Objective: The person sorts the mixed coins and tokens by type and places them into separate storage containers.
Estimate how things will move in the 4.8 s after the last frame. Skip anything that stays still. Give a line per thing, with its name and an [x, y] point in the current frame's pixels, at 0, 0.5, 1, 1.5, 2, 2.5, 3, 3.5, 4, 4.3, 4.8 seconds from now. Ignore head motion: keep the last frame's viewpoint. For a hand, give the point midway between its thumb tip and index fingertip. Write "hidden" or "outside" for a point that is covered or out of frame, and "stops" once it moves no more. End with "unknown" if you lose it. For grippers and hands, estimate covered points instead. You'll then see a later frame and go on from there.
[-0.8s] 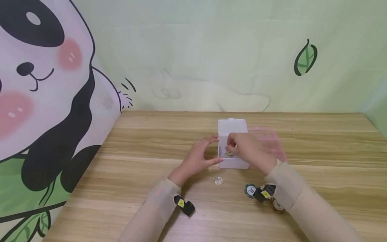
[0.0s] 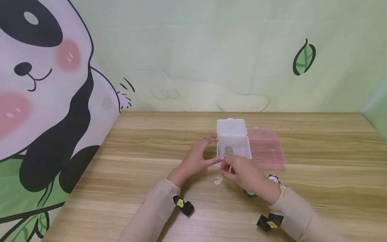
shiny silver coin: [218, 180] [218, 180] [217, 180] [217, 180] [217, 180] [220, 174] [223, 167] [226, 161] [227, 152] [226, 150] [225, 154]
right hand: [218, 168] [215, 173] [213, 174] [213, 175] [213, 175] [213, 176] [217, 171] [222, 158] [223, 146] [222, 146] [221, 149]

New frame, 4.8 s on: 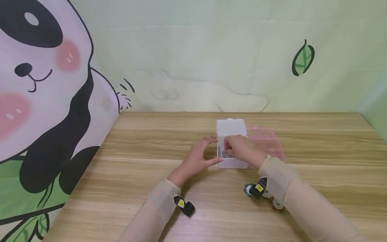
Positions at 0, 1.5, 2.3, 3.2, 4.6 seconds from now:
right hand: [221, 149] [221, 150] [227, 146] [253, 144] [267, 148]

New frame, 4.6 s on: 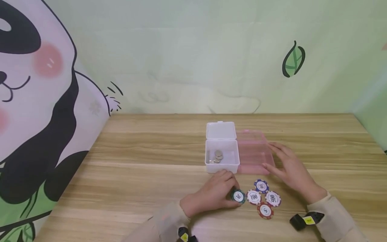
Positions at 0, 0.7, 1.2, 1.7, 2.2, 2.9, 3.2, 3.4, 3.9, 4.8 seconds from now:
green 20 poker chip: [238, 196] [245, 192] [247, 174] [246, 158] [251, 155] [252, 156] [249, 159] stops
left hand: [233, 191] [239, 187] [240, 171] [238, 156] [243, 152] [245, 154] [245, 153] [246, 153] [246, 154] [248, 181]

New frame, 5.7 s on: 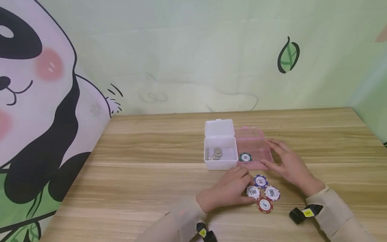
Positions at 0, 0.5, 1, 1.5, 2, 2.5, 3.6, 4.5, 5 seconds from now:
white 100 poker chip: [253, 192] [253, 191] [254, 188] [256, 184] [255, 175] [250, 159] [249, 150] [246, 152] [246, 152]
left hand: [246, 187] [246, 186] [248, 183] [249, 179] [248, 170] [242, 157] [242, 147] [244, 146] [249, 157]

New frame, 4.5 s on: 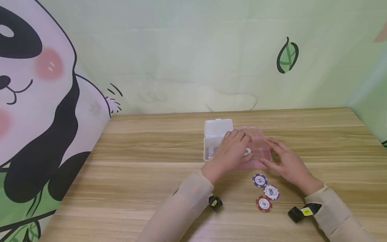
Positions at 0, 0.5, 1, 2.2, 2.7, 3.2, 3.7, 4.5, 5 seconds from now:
red 5 poker chip: [264, 204] [264, 204] [264, 204] [264, 204] [264, 204] [264, 203] [263, 199] [259, 185] [256, 179]
left hand: [244, 146] [248, 156] [251, 170] [256, 199] [257, 198] [256, 198] [257, 194] [252, 181] [249, 175]

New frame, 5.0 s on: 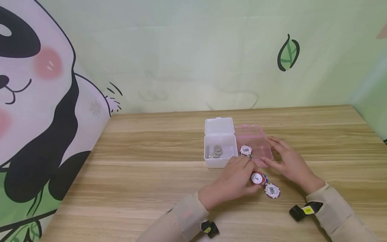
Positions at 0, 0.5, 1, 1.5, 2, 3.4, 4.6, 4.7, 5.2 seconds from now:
red 5 poker chip: [257, 178] [255, 168] [252, 155] [250, 148] [249, 150] stops
left hand: [250, 174] [247, 163] [244, 153] [243, 145] [242, 143] [245, 150] [253, 174] stops

